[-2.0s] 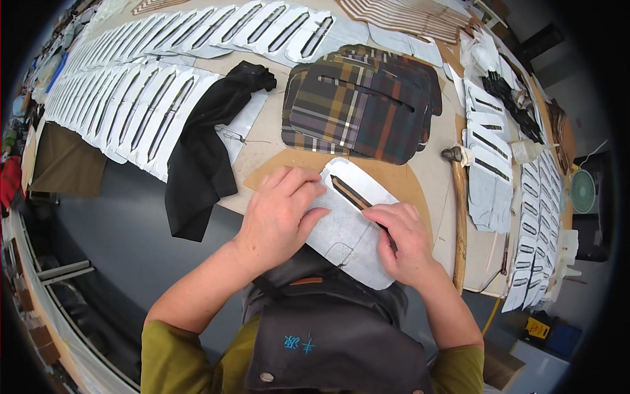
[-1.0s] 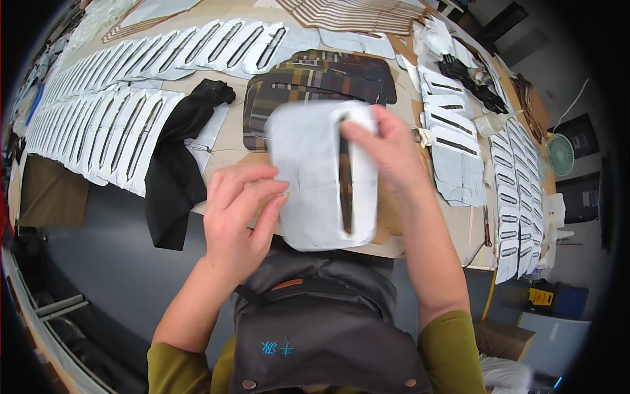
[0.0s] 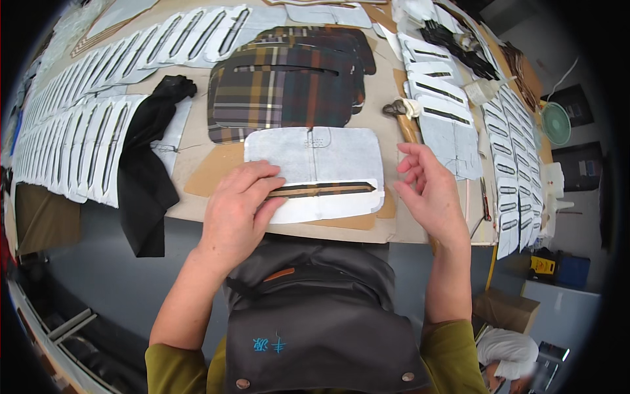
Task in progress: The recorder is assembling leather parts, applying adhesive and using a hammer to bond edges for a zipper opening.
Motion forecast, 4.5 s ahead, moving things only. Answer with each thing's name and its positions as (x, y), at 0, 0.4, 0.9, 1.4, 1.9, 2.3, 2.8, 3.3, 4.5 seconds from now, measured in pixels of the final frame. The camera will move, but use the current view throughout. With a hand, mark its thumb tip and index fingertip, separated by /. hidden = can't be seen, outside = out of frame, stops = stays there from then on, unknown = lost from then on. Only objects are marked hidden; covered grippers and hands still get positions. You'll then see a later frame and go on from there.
left hand: (278, 202)/(278, 185) (274, 210)/(269, 186) (275, 210)/(269, 194) (297, 216)/(296, 193) (297, 216)/(295, 196) (296, 223)/(293, 208) (302, 221)/(303, 205) (301, 223)/(305, 202) (300, 230)/(317, 209)
right hand: (399, 184)/(402, 151) (323, 215)/(327, 191) (292, 205)/(279, 198) (320, 212)/(320, 199) (323, 206)/(313, 201) (320, 213)/(306, 205) (326, 210)/(318, 207) (334, 217)/(319, 211) (368, 225)/(358, 215)

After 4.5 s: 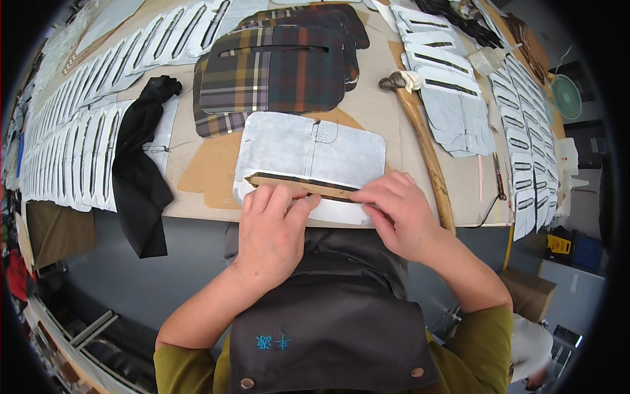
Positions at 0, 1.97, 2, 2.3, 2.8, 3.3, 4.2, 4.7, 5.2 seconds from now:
wooden-handled hammer with wrapped head: (426, 141) (426, 141) (426, 141) (426, 141) (427, 135) (407, 193) (398, 193) (439, 148) (438, 154)
left hand: (299, 218)/(315, 195) (265, 211)/(265, 193) (266, 211)/(266, 190) (263, 208)/(265, 190) (290, 194)/(296, 185) (289, 200)/(287, 192) (287, 189)/(293, 178) (242, 189)/(247, 176) (249, 194)/(262, 174)
right hand: (371, 208)/(359, 199) (334, 210)/(308, 197) (335, 210)/(308, 197) (336, 212)/(317, 198) (427, 150)/(434, 135) (403, 220)/(405, 224) (390, 212)/(405, 216) (441, 158)/(447, 144) (320, 204)/(310, 174)

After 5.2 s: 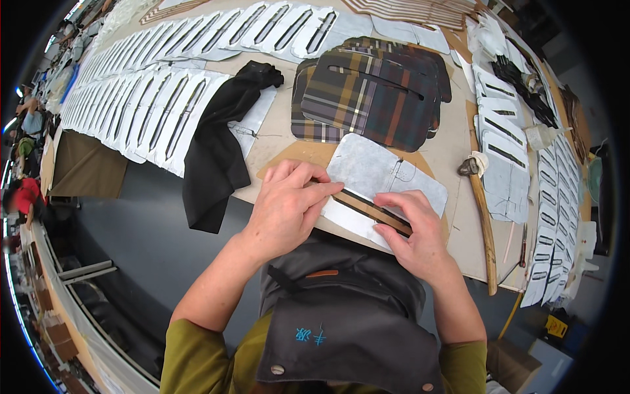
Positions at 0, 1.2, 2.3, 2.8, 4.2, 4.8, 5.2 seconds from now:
plaid panel with white backing and zipper slot: (382, 193) (381, 194) (378, 199) (384, 197) (377, 108) stops
plaid panel with white backing and zipper slot: (505, 183) (505, 183) (505, 183) (505, 183) (496, 170) (442, 192) (377, 216)
left hand: (319, 200)/(338, 187) (322, 224)/(331, 202) (324, 146)/(336, 154) (330, 156)/(331, 151) (369, 196)/(379, 183) (359, 151)/(393, 154) (349, 190)/(354, 159)
right hand: (379, 228)/(381, 200) (376, 227)/(381, 197) (435, 187)/(429, 190) (444, 185)/(426, 188) (486, 188)/(486, 153) (416, 253)/(429, 216) (393, 189)/(389, 170)

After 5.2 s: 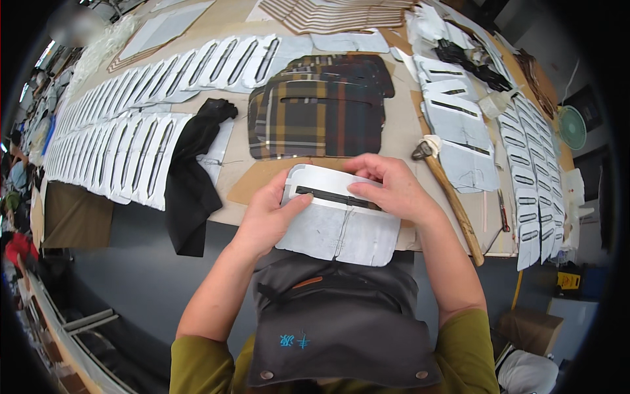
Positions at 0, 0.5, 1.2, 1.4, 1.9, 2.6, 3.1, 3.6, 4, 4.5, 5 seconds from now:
plaid panel with white backing and zipper slot: (340, 217) (335, 218) (331, 215) (332, 215) (328, 215) (329, 214) (327, 214) (329, 215) (328, 215) (334, 213) (337, 212)
left hand: (311, 199)/(312, 170) (313, 216)/(302, 160) (337, 229)/(343, 216) (337, 229)/(342, 216) (358, 243)/(369, 224) (354, 243)/(364, 227) (355, 241)/(363, 230) (351, 229)/(354, 220) (353, 229)/(357, 221) (348, 229)/(354, 217) (348, 225)/(364, 203)
right hand: (353, 190)/(347, 174) (350, 188)/(343, 175) (340, 195)/(341, 184) (332, 182)/(334, 172) (363, 203)/(362, 195) (362, 205)/(358, 188) (360, 196)/(353, 180) (362, 192)/(357, 177) (361, 192)/(357, 177) (446, 186)/(447, 172) (499, 209)/(506, 207)

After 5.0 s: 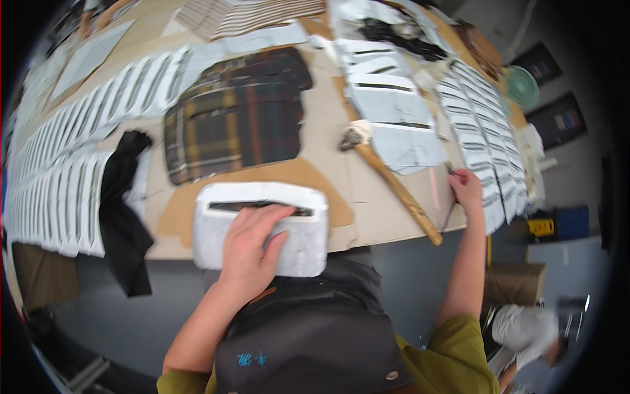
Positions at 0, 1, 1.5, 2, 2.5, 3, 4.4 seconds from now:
plaid panel with white backing and zipper slot: (261, 229) (254, 231) (257, 231) (261, 229) (241, 214) (241, 219) (297, 246)
red-handled thread snips: (453, 177) (305, 215) (361, 182) (362, 186) stops
left hand: (281, 236)/(290, 210) (276, 232)/(288, 193) (280, 238)/(294, 204) (298, 241)/(288, 212) (294, 235)/(292, 228) (289, 234)/(286, 221) (290, 219)/(288, 209)
right hand: (448, 178)/(457, 174) (301, 219)/(312, 210) (363, 176)/(367, 160) (298, 208)/(300, 202) (287, 202)/(291, 203) (313, 220)/(301, 219) (304, 224)/(293, 200)

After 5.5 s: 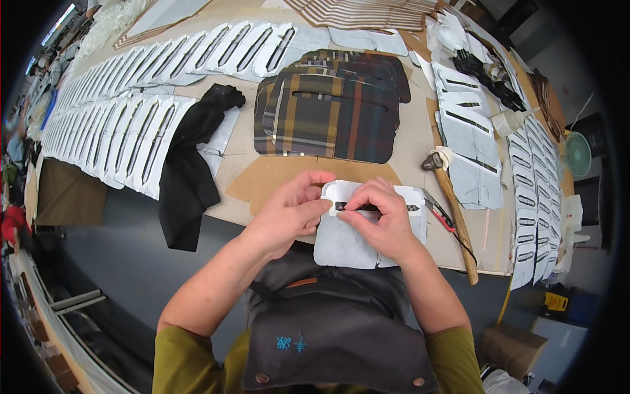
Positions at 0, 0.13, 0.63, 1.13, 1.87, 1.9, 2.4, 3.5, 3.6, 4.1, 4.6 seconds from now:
plaid panel with white backing and zipper slot: (371, 225) (371, 226) (366, 226) (367, 226) (366, 229) (366, 229) (336, 225) (337, 222) (335, 222) (333, 223) (328, 224)
left hand: (326, 203)/(331, 178) (326, 204)/(334, 181) (311, 202)/(331, 202) (312, 206)/(320, 210) (295, 223)/(310, 214) (294, 222)/(308, 212) (307, 204)/(312, 178) (324, 218)/(334, 204) (325, 218)/(333, 205) (328, 221)/(331, 209) (338, 232)/(336, 220)
right hand: (342, 216)/(352, 211) (340, 217)/(351, 212) (335, 219)/(341, 215) (337, 220)/(345, 214) (342, 218)/(350, 216) (342, 217)/(350, 216) (325, 201)/(329, 198) (353, 218)/(352, 210) (352, 219)/(352, 212) (356, 223)/(353, 214) (365, 225)/(356, 221)

